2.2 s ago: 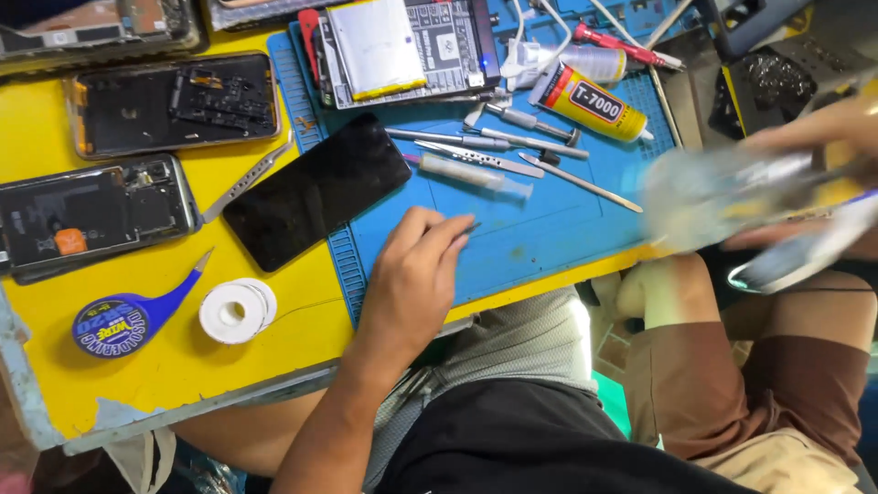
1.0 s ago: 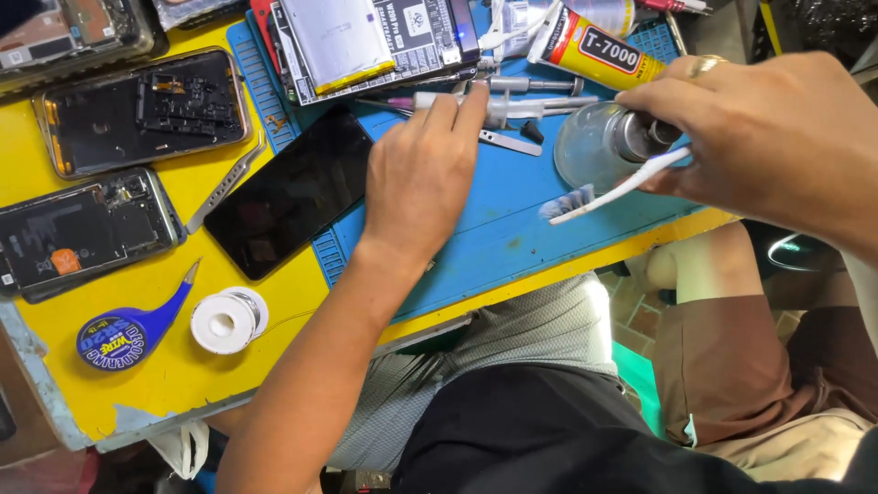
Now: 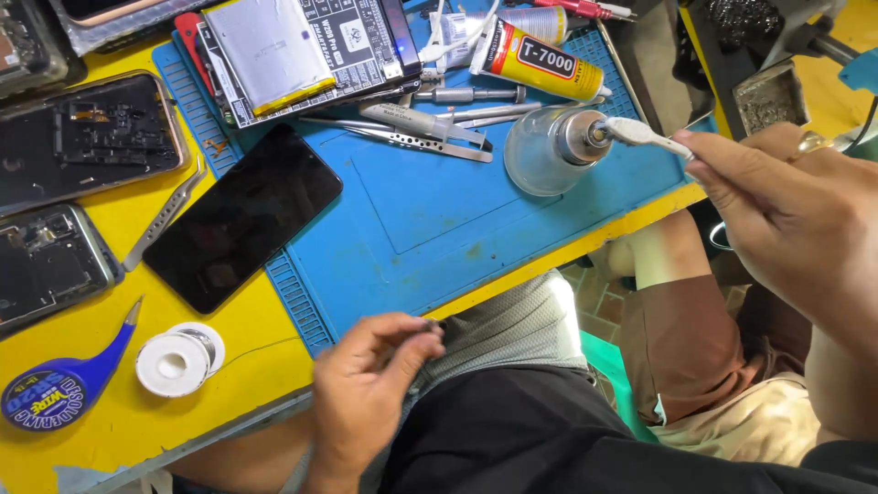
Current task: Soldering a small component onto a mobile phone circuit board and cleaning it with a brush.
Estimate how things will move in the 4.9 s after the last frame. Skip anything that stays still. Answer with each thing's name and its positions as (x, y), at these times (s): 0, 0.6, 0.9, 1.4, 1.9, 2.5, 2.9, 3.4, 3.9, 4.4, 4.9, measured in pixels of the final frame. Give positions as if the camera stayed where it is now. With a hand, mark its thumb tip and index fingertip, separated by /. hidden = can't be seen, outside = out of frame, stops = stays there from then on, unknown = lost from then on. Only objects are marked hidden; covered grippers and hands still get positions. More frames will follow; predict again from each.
white and blue toothbrush: (682, 150) (711, 153) (710, 295) (511, 277) (403, 252) (399, 273) (399, 266) (396, 256) (390, 238) (389, 264) (681, 183)
small phone circuit board: (434, 327) (440, 329) (419, 321) (372, 312) (344, 318) (344, 325) (340, 320) (335, 314) (325, 316) (330, 323) (341, 304)
left hand: (433, 339)/(426, 326) (445, 347)/(447, 326) (429, 341)/(425, 315) (384, 325)/(375, 294) (360, 332)/(344, 303) (351, 336)/(337, 302) (358, 336)/(337, 305) (352, 329)/(335, 300) (347, 333)/(327, 298) (345, 330)/(326, 297) (354, 309)/(345, 283)
right hand: (699, 154)/(688, 133) (717, 164)/(705, 143) (702, 294)/(699, 282) (510, 274)/(495, 259) (403, 238)/(382, 247) (404, 249)/(386, 259) (394, 267)/(379, 267) (388, 238)/(373, 253) (390, 235)/(372, 255) (390, 237)/(371, 259) (590, 204)/(635, 164)

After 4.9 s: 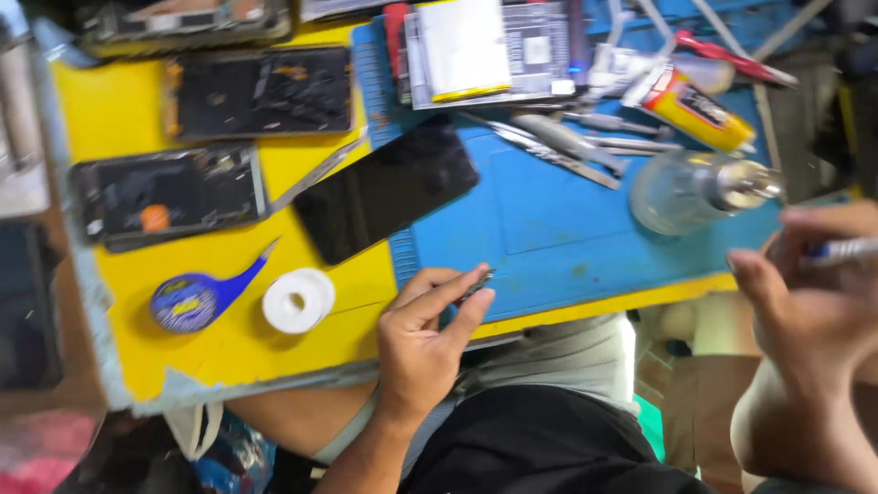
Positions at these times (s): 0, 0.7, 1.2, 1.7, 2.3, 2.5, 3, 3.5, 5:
clear glass pump bottle: (697, 191) (688, 192) outside outside hidden hidden hidden hidden hidden
white and blue toothbrush: (840, 250) (789, 208) hidden hidden (557, 232) (559, 226) (549, 244) (527, 219) (583, 152)
small phone circuit board: (475, 287) (479, 280) (476, 279) (476, 280) (479, 283) (481, 282) (483, 290) (468, 264) (467, 262)
left hand: (486, 294)/(483, 269) (489, 295)/(485, 271) (487, 296)/(480, 270) (492, 289)/(488, 262) (496, 295)/(485, 263) (499, 295)/(488, 263) (495, 299)/(484, 271) (485, 276)/(473, 249) (482, 276)/(472, 251)
right hand: (729, 251)/(787, 222) (692, 220)/(728, 166) outside unknown

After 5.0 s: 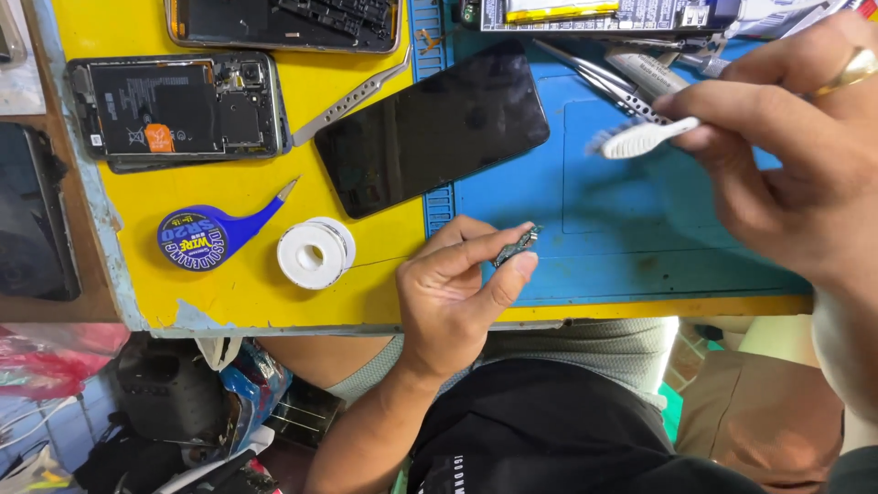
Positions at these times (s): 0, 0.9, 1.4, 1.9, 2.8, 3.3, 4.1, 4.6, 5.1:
white and blue toothbrush: (707, 121) (668, 311) (663, 350) (660, 312) (626, 298) (622, 298) (615, 303) (643, 269) (613, 297)
small phone circuit board: (517, 246) (553, 289) (570, 312) (552, 293) (543, 295) (546, 286) (551, 285) (557, 285) (548, 278)
left hand: (532, 265)/(526, 233) (558, 309)/(562, 269) (557, 325)/(560, 314) (533, 312)/(533, 302) (536, 304)/(534, 304) (544, 307)/(537, 305) (545, 300)/(542, 298) (546, 291)/(542, 292) (540, 289)/(537, 289)
right hand: (688, 106)/(663, 105) (617, 287)/(577, 271) (587, 314)/(587, 287) (623, 304)/(615, 275) (608, 291)/(592, 265) (600, 304)/(582, 272) (599, 301)/(580, 270) (615, 278)/(598, 244) (602, 290)/(576, 258)

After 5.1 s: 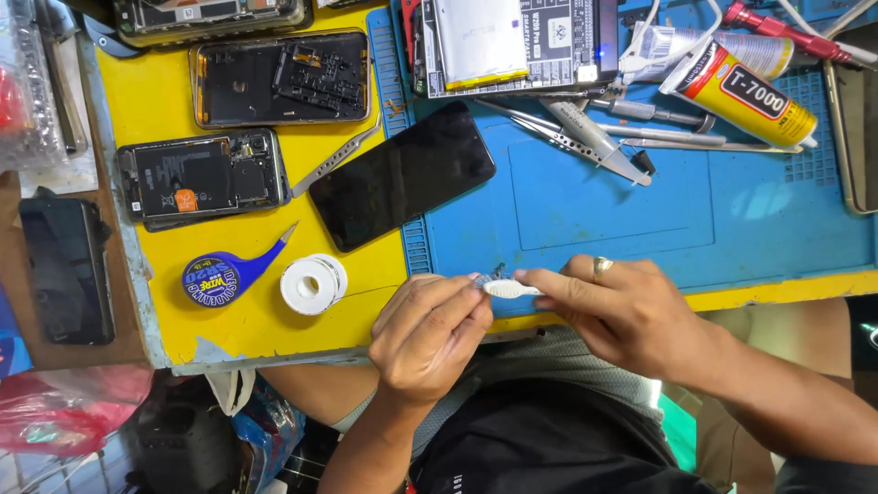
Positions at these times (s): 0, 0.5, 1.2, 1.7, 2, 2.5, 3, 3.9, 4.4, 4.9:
white and blue toothbrush: (562, 294) (571, 274) (573, 281) (565, 297) (606, 265) (570, 301) (589, 276) (574, 300) (575, 289) (571, 294)
right hand: (555, 290)/(525, 263) (559, 288)/(530, 262) (557, 291)/(533, 263) (557, 296)/(530, 267) (583, 268)/(567, 239) (565, 294)/(538, 264) (580, 291)/(553, 262) (568, 299)/(541, 270) (565, 300)/(537, 270) (558, 311)/(533, 277)

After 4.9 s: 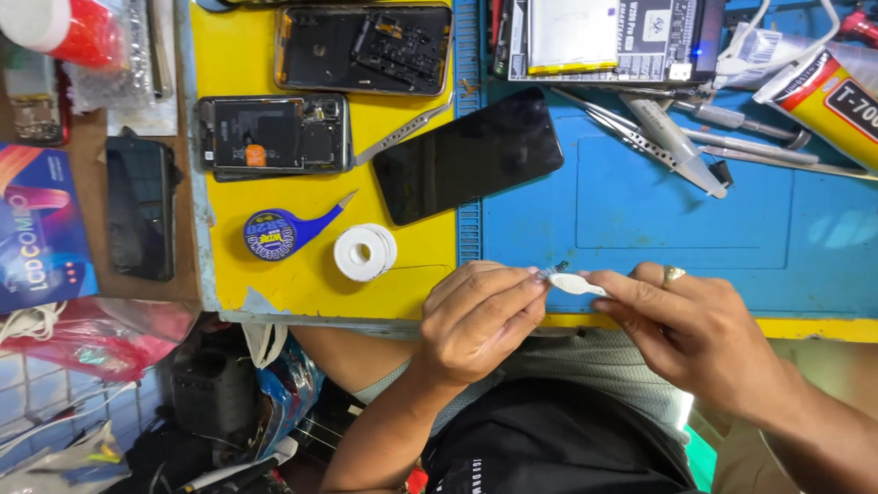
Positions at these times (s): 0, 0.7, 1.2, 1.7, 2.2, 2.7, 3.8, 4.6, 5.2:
white and blue toothbrush: (624, 298) (630, 295) (629, 299) (643, 269) (633, 284) (687, 265) (674, 220) (749, 148) (705, 149)
small phone circuit board: (556, 269) (561, 267) (562, 267) (557, 260) (556, 269) (534, 284) (543, 273) (618, 190) (599, 209)
left hand: (546, 283)/(541, 282) (549, 283)/(545, 281) (549, 277)/(545, 273) (547, 271)/(544, 267) (544, 280)/(543, 272) (537, 288)/(526, 266) (541, 281)/(549, 260) (568, 181)/(565, 150) (604, 209)/(597, 152)
right hand: (607, 313)/(588, 275) (611, 311)/(592, 274) (616, 307)/(594, 269) (633, 277)/(613, 245) (620, 303)/(606, 269) (667, 262)/(665, 245) (664, 229)/(642, 211) (653, 184)/(638, 187) (635, 206)/(613, 215)

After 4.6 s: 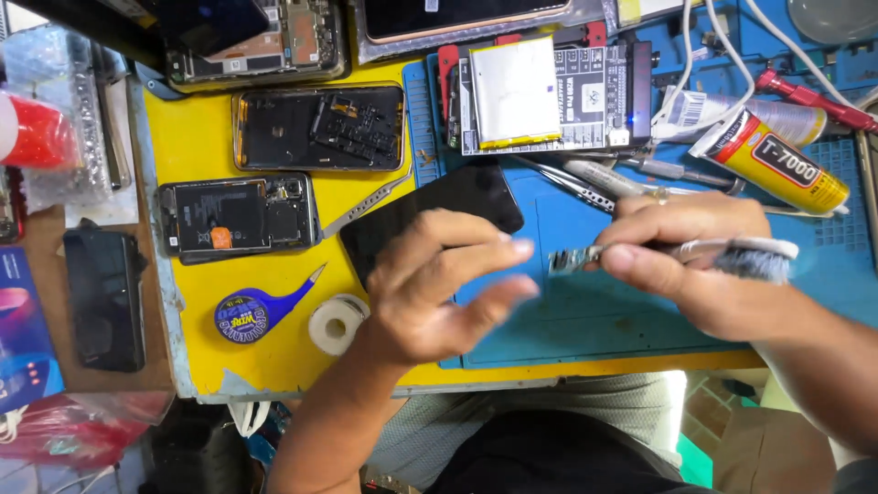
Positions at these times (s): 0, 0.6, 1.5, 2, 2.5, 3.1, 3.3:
white and blue toothbrush: (679, 252) (641, 252) (647, 254) (587, 247) (603, 237) (632, 285) (632, 285)
small phone circuit board: (576, 258) (560, 283) (567, 295) (515, 309) stops
white solder wire spool: (336, 327) (336, 327) (336, 327) (336, 327) (336, 327) (441, 410) (460, 369)
left hand: (523, 282)/(516, 251) (562, 296)/(545, 253) (563, 304)/(550, 272) (521, 321)/(505, 312) (374, 352)/(331, 311) (443, 425)/(447, 369) (457, 392)/(468, 338)
right hand: (605, 261)/(593, 262) (591, 282)/(574, 288) (595, 288)/(582, 295) (588, 265)/(549, 203) (612, 237)/(605, 211) (496, 376)/(476, 362) (496, 360)/(479, 362)

